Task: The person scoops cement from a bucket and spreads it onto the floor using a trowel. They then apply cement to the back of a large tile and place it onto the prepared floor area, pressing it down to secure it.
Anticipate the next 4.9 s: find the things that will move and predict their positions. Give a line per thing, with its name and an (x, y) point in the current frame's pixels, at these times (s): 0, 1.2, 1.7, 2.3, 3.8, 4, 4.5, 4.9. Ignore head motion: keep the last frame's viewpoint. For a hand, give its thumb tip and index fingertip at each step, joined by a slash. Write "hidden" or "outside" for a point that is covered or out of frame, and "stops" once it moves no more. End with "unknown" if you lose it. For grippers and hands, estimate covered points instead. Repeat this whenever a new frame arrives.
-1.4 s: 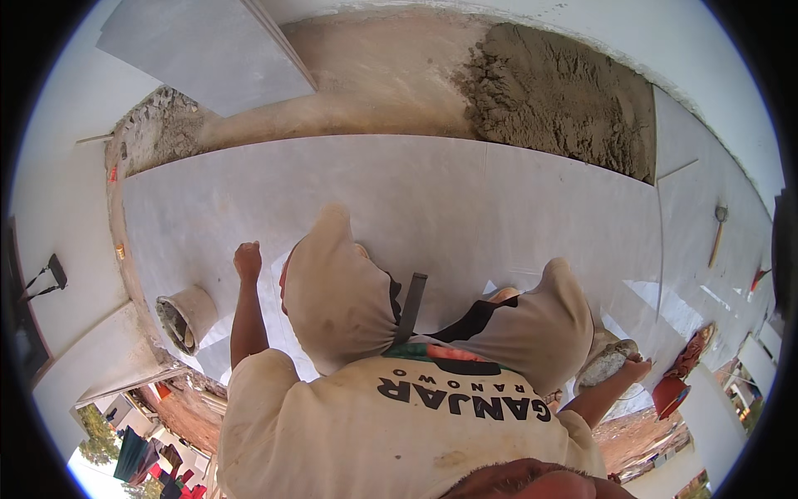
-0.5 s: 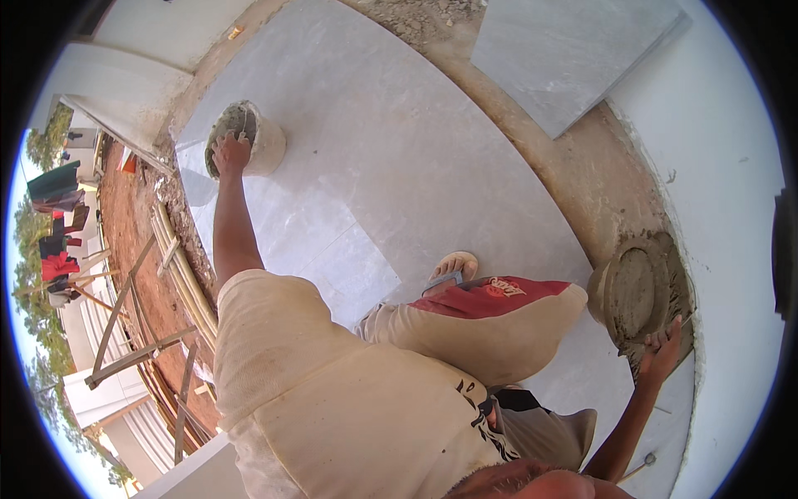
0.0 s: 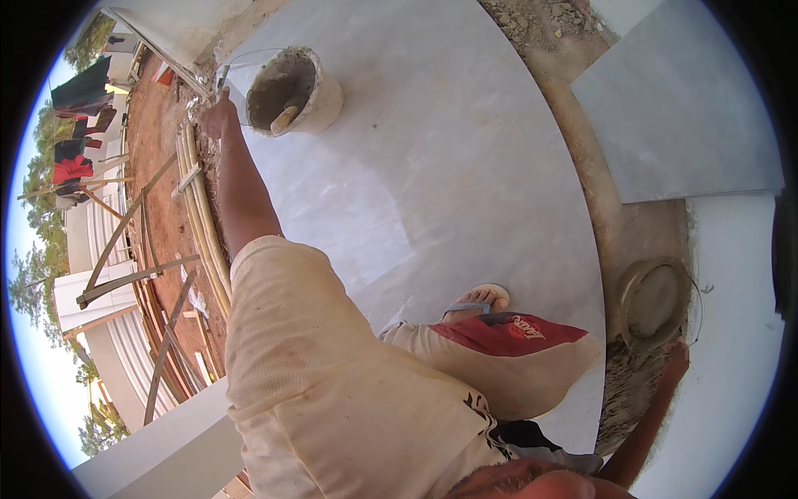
dark cement-coated mortar bucket: (651, 306) (660, 305) (660, 305) (660, 305) (657, 288) (653, 287) (651, 281) (649, 278)
trowel with wooden handle: (286, 116) (707, 331) (674, 388) (664, 345) (633, 386) (624, 409) (613, 398) (606, 398)
left hand: (227, 90)/(218, 117) (678, 343)/(677, 319) (680, 370)/(686, 341) (668, 278)/(658, 280) (658, 242)/(648, 243) (656, 237)/(647, 238) (654, 234)/(643, 234) (652, 231)/(639, 229)
right hand: (683, 339)/(677, 343) (672, 383)/(656, 358) (664, 392)/(660, 383) (649, 385)/(658, 378) (617, 415)/(628, 415) (614, 422)/(623, 425) (596, 419)/(596, 424) (605, 412)/(596, 407)

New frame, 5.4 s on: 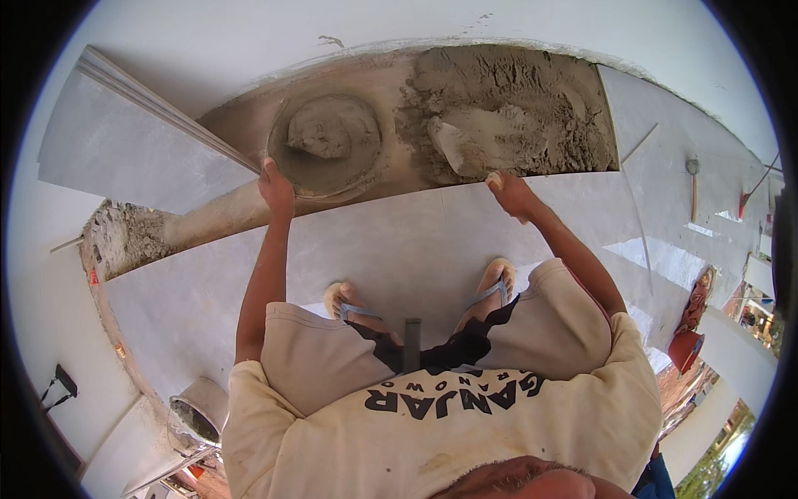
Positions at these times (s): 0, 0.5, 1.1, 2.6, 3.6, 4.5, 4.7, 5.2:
dark cement-coated mortar bucket: (325, 146) (319, 151) (320, 149) (321, 147) (354, 127) (359, 127) (352, 128) (316, 137)
trowel with wooden handle: (469, 158) (477, 134) (536, 148) (458, 79) (405, 84) (377, 156) (380, 148) (546, 124)
left hand: (266, 160)/(275, 163) (263, 164)/(278, 174) (264, 164)/(279, 172) (264, 163)/(276, 170) (287, 131)/(294, 144) (301, 118)/(307, 133) (289, 121)/(296, 138) (258, 137)/(269, 144)
right hand: (489, 181)/(496, 170) (502, 154)/(512, 147) (534, 157)/(528, 168) (475, 92)/(485, 87) (432, 106)/(429, 87) (398, 173)/(398, 177) (417, 168)/(413, 173) (556, 160)/(565, 150)

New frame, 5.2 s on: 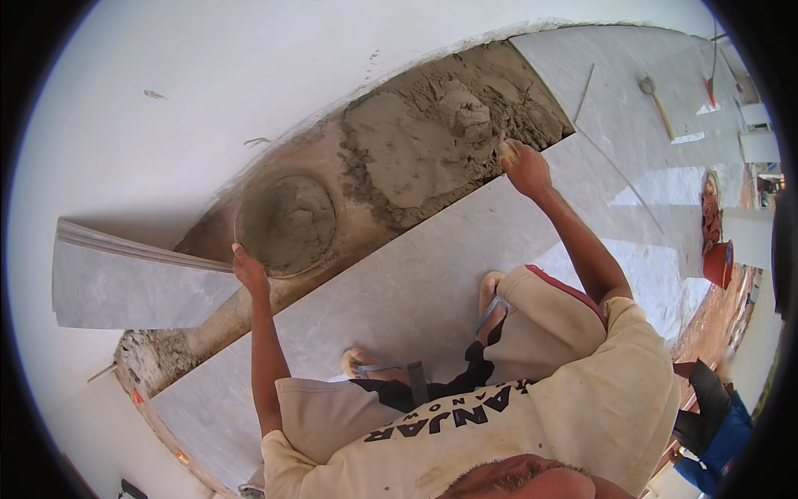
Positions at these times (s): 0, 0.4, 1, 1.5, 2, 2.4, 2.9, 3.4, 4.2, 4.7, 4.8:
trowel with wooden handle: (481, 127) (496, 140) (555, 137) (503, 172) (484, 175) (453, 207) (465, 191) (424, 224) (478, 179) (518, 154) (529, 151)
right hand: (505, 157)/(510, 144) (515, 167)/(525, 158) (556, 149)/(560, 157) (516, 188)/(520, 200) (502, 185)/(507, 200) (478, 214)/(487, 215) (478, 210)/(484, 219) (440, 240)/(451, 248) (492, 207)/(501, 199) (530, 177)/(541, 176) (535, 171)/(546, 171)

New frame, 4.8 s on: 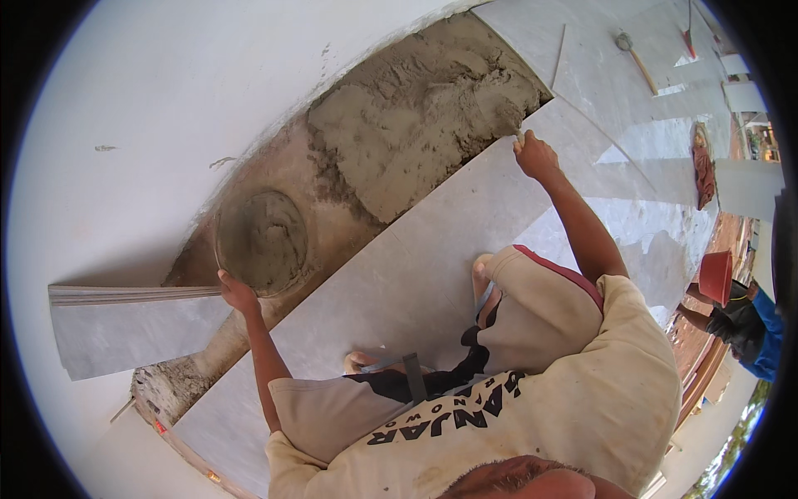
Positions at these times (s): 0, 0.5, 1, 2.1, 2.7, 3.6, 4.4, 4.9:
dark cement-coated mortar bucket: (262, 242) (262, 241) (260, 245) (260, 244) (258, 246) (258, 240) (266, 213) (266, 213)
trowel with wooden handle: (507, 122) (540, 107) (555, 115) (520, 144) (538, 105) (481, 157) (544, 124) (523, 106)
right hand: (517, 142)/(529, 141) (536, 118)/(543, 133) (554, 124)/(562, 141) (534, 152)/(541, 167) (545, 115)/(549, 132) (508, 167)/(516, 161) (543, 134)/(541, 147) (517, 103)/(507, 109)

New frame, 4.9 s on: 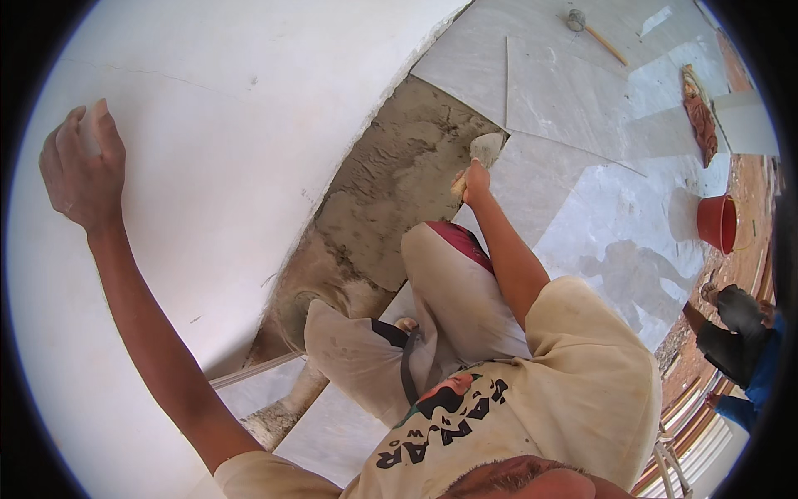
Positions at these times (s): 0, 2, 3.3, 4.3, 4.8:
dark cement-coated mortar bucket: (299, 318) (299, 318) (322, 318) (325, 297) (322, 318)
trowel with wooden handle: (481, 157) (441, 130) (426, 153) (340, 300) (377, 186)
right hand: (475, 158)/(469, 165) (462, 143)/(473, 133) (445, 169)/(453, 149) (360, 292)/(360, 280) (412, 199)/(406, 182)

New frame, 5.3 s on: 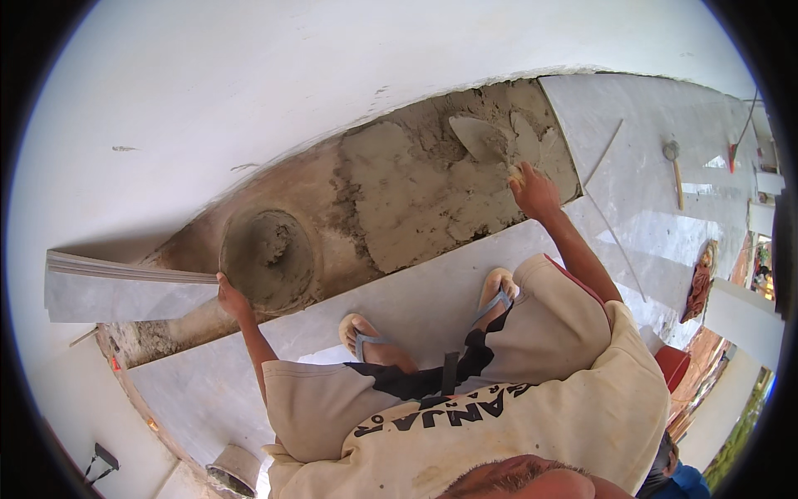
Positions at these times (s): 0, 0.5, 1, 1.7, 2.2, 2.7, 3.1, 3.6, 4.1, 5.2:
trowel with wooden handle: (491, 147) (533, 116) (541, 121) (453, 147) (443, 158) (488, 146) (480, 177) (436, 197) (551, 140) (551, 153)
right hand: (516, 179)/(524, 164) (543, 134)/(548, 132) (548, 141)/(560, 145) (468, 171)/(477, 168) (455, 184)/(465, 184) (498, 170)/(510, 171) (490, 210)/(497, 213) (465, 222)/(476, 214) (551, 158)/(563, 160) (553, 179)/(562, 187)

